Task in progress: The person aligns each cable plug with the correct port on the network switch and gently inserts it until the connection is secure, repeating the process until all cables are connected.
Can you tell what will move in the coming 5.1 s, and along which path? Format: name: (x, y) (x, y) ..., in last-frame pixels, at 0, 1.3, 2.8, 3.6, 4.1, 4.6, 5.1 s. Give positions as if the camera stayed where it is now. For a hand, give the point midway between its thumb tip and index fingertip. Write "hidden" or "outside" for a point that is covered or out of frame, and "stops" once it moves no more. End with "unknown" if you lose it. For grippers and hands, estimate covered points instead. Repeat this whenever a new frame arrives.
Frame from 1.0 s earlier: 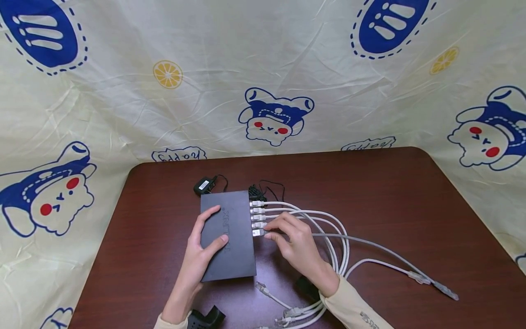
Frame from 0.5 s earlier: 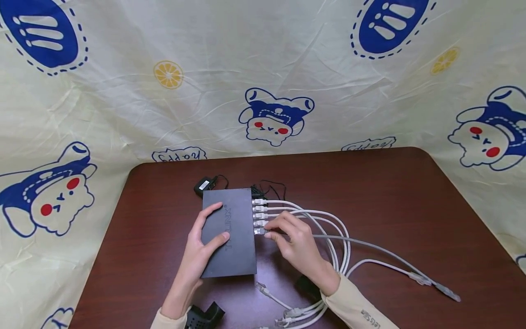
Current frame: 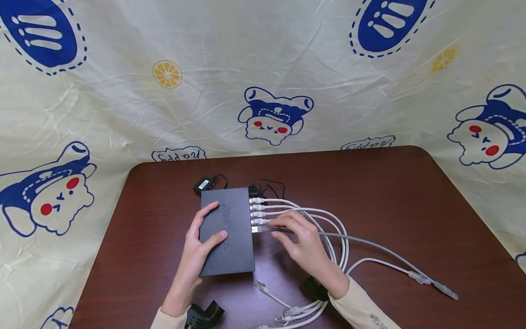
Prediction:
right hand: (279, 227) (298, 284) (302, 303) (299, 291) (318, 284) (334, 282) (334, 277)

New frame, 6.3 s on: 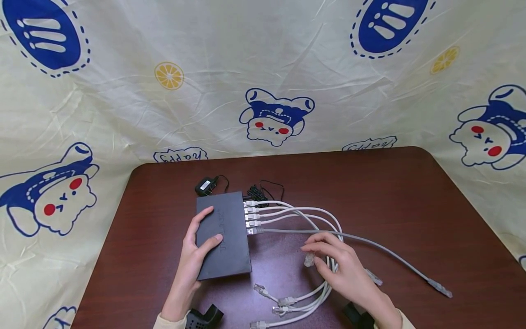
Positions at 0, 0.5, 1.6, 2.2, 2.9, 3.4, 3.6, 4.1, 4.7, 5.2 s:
dark gray network switch: (224, 235) (224, 236) (225, 237) (225, 236) (227, 234) (229, 233) (229, 233) (232, 233) stops
short white ethernet cable: (349, 260) (329, 255) (334, 257) (327, 234) (326, 231) (328, 226) (327, 225) (328, 223) (324, 222) (324, 222)
left hand: (227, 220) (228, 221) (229, 222) (229, 221) (230, 218) (233, 217) (233, 216) (235, 215) stops
right hand: (316, 252) (305, 247) (294, 249) (297, 241) (289, 241) (283, 239) stops

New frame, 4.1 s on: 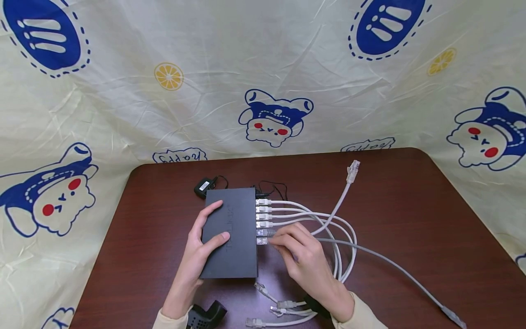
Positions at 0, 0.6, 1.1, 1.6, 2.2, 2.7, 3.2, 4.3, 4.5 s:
dark gray network switch: (231, 233) (232, 234) (233, 233) (236, 233) (238, 232) (242, 230) (248, 230) (251, 234) (250, 234)
gray ethernet cable: (371, 251) (371, 251) (371, 251) (371, 251) (371, 251) (377, 254) (381, 256) stops
left hand: (235, 216) (237, 216) (239, 215) (241, 217) (242, 216) (239, 212) (241, 212) (246, 218) (247, 219)
right hand: (279, 240) (280, 239) (280, 238) (280, 239) (267, 254) (269, 252) (273, 251) stops

